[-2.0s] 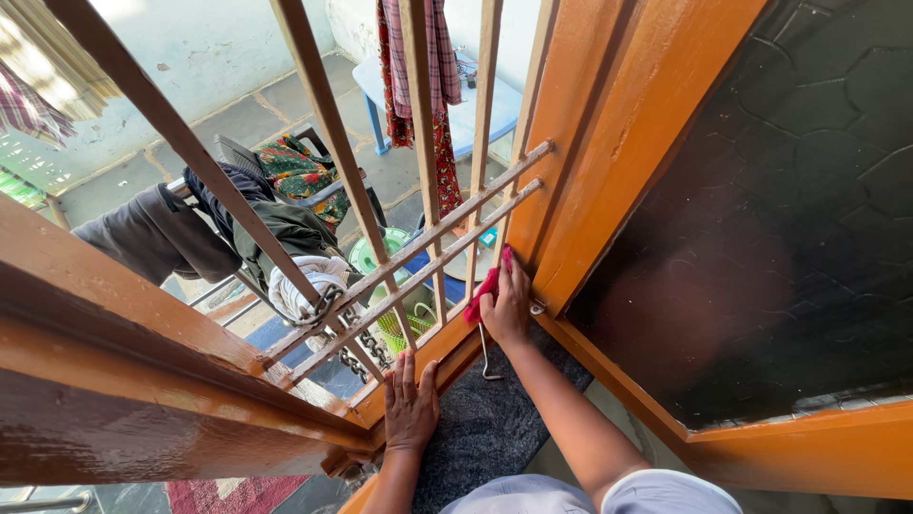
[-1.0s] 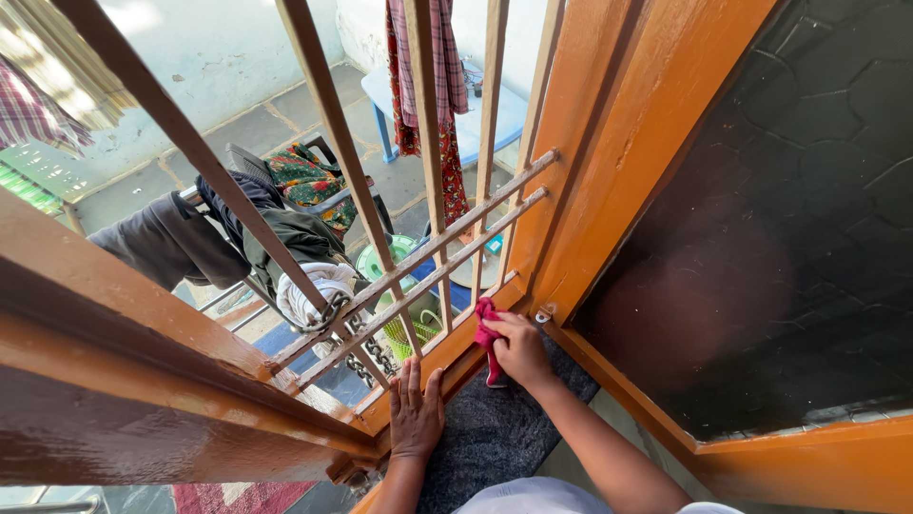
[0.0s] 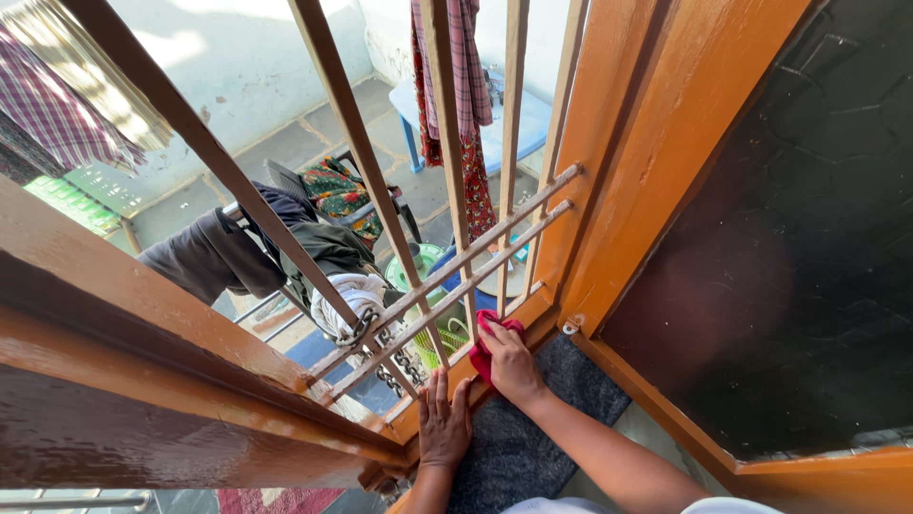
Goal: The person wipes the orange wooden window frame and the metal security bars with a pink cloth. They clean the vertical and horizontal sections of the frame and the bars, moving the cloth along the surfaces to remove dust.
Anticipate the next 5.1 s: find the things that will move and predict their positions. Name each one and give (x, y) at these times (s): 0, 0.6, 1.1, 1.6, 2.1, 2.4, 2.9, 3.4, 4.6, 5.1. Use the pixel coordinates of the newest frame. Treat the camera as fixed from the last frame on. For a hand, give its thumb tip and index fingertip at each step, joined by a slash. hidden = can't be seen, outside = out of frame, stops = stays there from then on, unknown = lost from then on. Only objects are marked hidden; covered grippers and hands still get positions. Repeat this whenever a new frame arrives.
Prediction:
pink cloth: (489, 343) (469, 356) (468, 355) (437, 333) (423, 346) (443, 354) (448, 357) (448, 374) (469, 303) (473, 337)
left hand: (463, 402)/(464, 377) (465, 403)/(459, 386) (467, 406)/(459, 395) (464, 409)/(458, 388) (467, 411)/(457, 392) (458, 412)/(448, 405) (450, 413)/(416, 387) (448, 418)/(418, 397) (449, 425)/(449, 394) (456, 429)/(468, 408)
right hand: (494, 348)/(481, 327) (472, 375)/(454, 356) (465, 373)/(452, 351) (430, 342)/(446, 311) (418, 341)/(431, 320) (437, 365)/(445, 344) (453, 368)/(452, 351) (457, 391)/(440, 376) (463, 310)/(473, 301) (474, 348)/(477, 330)

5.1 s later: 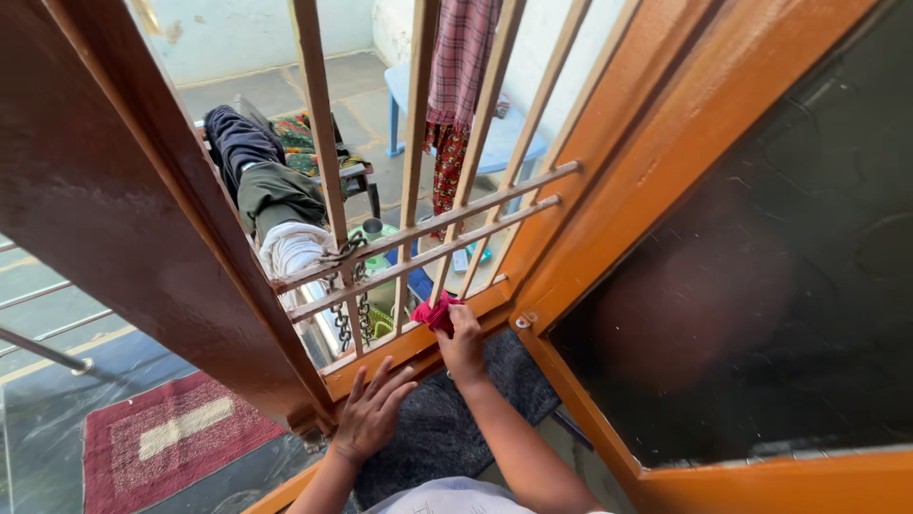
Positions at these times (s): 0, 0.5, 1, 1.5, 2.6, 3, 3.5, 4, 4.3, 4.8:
pink cloth: (437, 313) (488, 263) (475, 262) (470, 298) (509, 255) (486, 297) (546, 249) (532, 244) (513, 267) (509, 291)
left hand: (395, 396)/(413, 378) (449, 334)/(441, 298) (447, 263)/(456, 269) (452, 275)/(456, 285) stops
right hand: (434, 324)/(442, 307) (494, 260)/(496, 252) (471, 268)/(489, 253) (461, 309)/(477, 294) (504, 255)/(518, 246) (490, 310)/(494, 297) (524, 271)/(539, 243) (518, 275)/(528, 248) (505, 302)/(507, 272) (495, 319)/(502, 315)

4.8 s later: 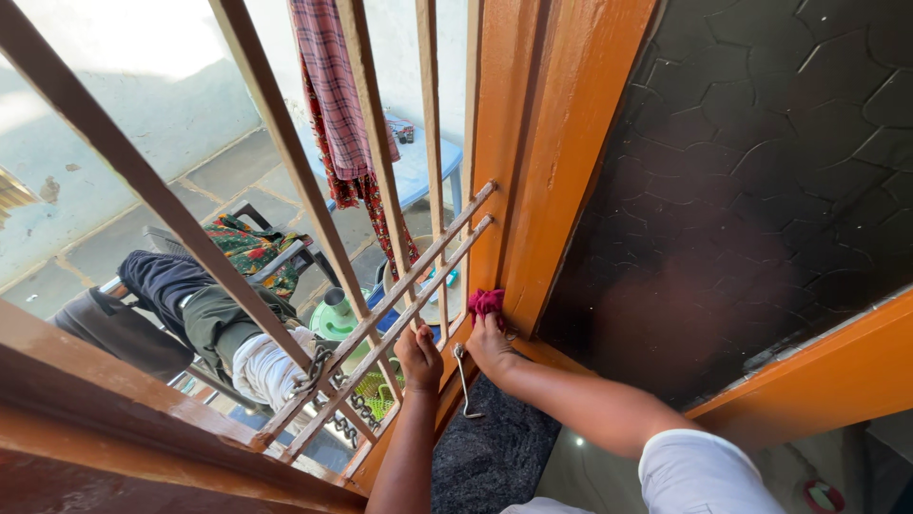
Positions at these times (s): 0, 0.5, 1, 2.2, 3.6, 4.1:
pink cloth: (485, 303) (508, 233) (525, 183) (489, 320) (604, 407) (613, 471)
left hand: (421, 325)/(428, 327) (429, 323)/(433, 322) (430, 323)/(436, 326) (428, 323)/(436, 327) (415, 333)/(419, 333) (443, 341)/(419, 325)
right hand: (485, 335)/(489, 328) (497, 242)/(490, 226) (516, 212)/(520, 182) (479, 337)/(479, 336) (614, 436)/(600, 414) (634, 479)/(628, 453)

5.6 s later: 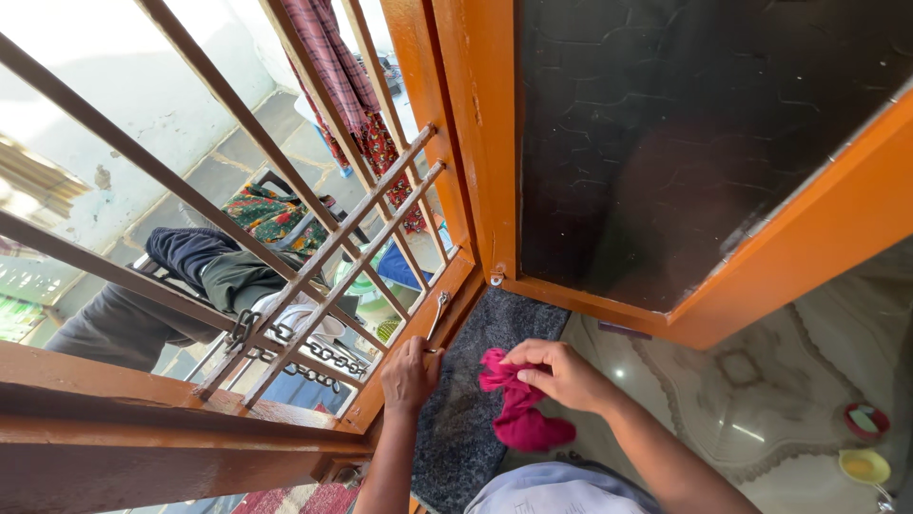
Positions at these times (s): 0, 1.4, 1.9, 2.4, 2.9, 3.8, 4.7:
pink cloth: (519, 403) (493, 304) (495, 302) (499, 303) stops
metal hook latch: (435, 323) (420, 297) (430, 321) (433, 304) (435, 307) (443, 260) (452, 269)
left hand: (441, 350)/(425, 350) (410, 297)/(407, 296) (444, 348)/(427, 354) (434, 322)/(427, 316) (436, 314)/(441, 314) (447, 306)/(433, 282) (437, 296)/(435, 286)
right hand: (519, 377)/(506, 367) (448, 304)/(441, 282) (446, 300)/(439, 281) (453, 300)/(442, 277) (452, 299)/(441, 284) (453, 298)/(437, 285) (442, 304)/(445, 297)

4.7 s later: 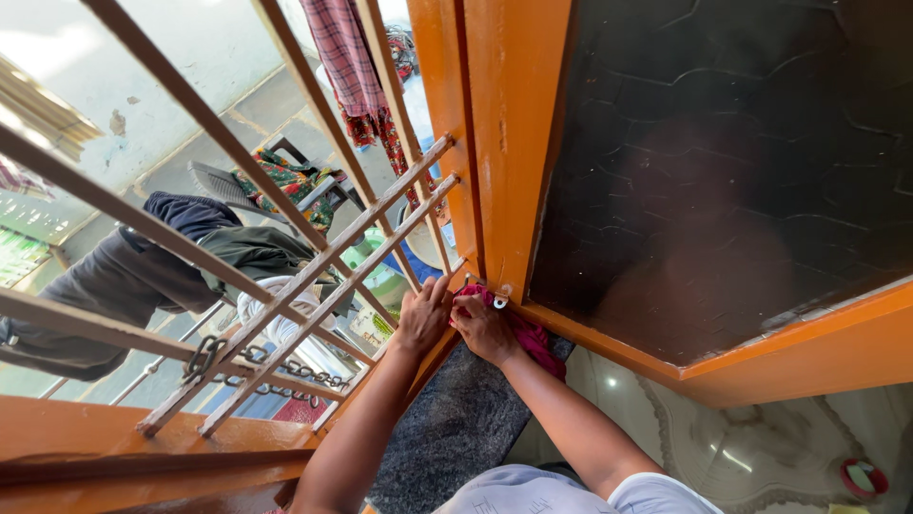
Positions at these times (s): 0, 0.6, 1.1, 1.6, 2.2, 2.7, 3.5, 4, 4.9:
pink cloth: (516, 326) (518, 332) (522, 340) (522, 342) (520, 345) (527, 345) (527, 349) (499, 403) (440, 405)
metal hook latch: (464, 281) (459, 283) (461, 285) (463, 288) (464, 287) (463, 285) (468, 302) (468, 302) (454, 302)
left hand: (445, 309)/(444, 297) (445, 311)/(445, 297) (447, 312)/(448, 298) (451, 313)/(451, 301) (448, 313)/(450, 300) (452, 308)/(448, 299) (454, 363)/(454, 340) (464, 420)/(464, 403) (392, 387)/(412, 377)
right hand: (449, 322)/(453, 315) (454, 317)/(451, 310) (451, 304)/(452, 302) (452, 307)/(454, 305) (451, 306)/(456, 307) (474, 313)/(477, 311) (463, 335)/(460, 323) (470, 408)/(468, 393) (468, 296)/(468, 290)

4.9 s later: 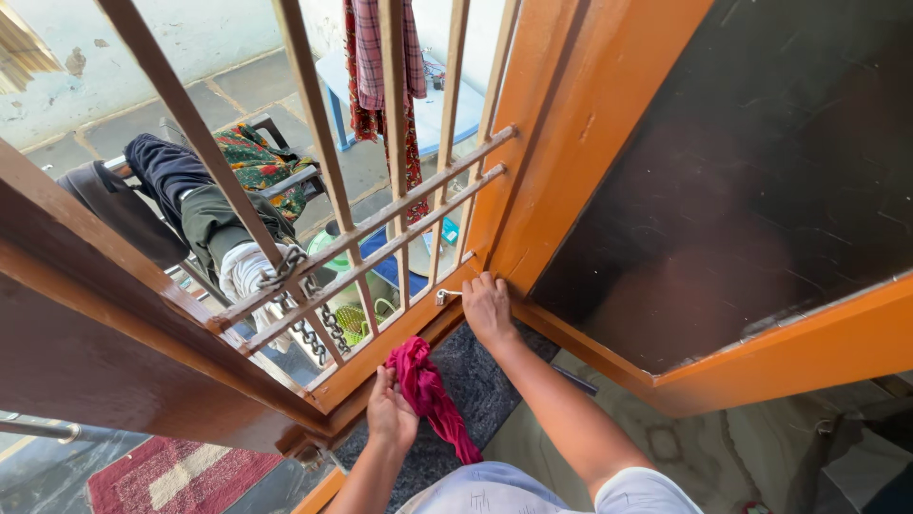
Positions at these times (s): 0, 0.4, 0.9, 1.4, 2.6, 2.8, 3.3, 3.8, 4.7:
pink cloth: (424, 390) (433, 380) (438, 371) (436, 373) (435, 385) (434, 384) (444, 390) (413, 385) (620, 433)
metal hook latch: (454, 294) (452, 301) (454, 305) (453, 307) (453, 310) (454, 313) (453, 311) (451, 342) (451, 342)
left hand: (380, 366)/(399, 359) (416, 351)/(416, 340) (435, 325)/(430, 293) (434, 318)/(430, 290) (427, 334)/(427, 306) (431, 332)/(428, 304) (433, 380)/(447, 363) (383, 376)/(397, 357) (589, 479)/(593, 419)
right hand: (469, 291)/(468, 286) (468, 296)/(466, 301) (471, 307)/(471, 307) (469, 315)/(470, 311) (471, 320)/(468, 315) (474, 321)/(469, 316) (473, 323)/(469, 314) (463, 446)/(462, 425) (662, 444)/(680, 415)

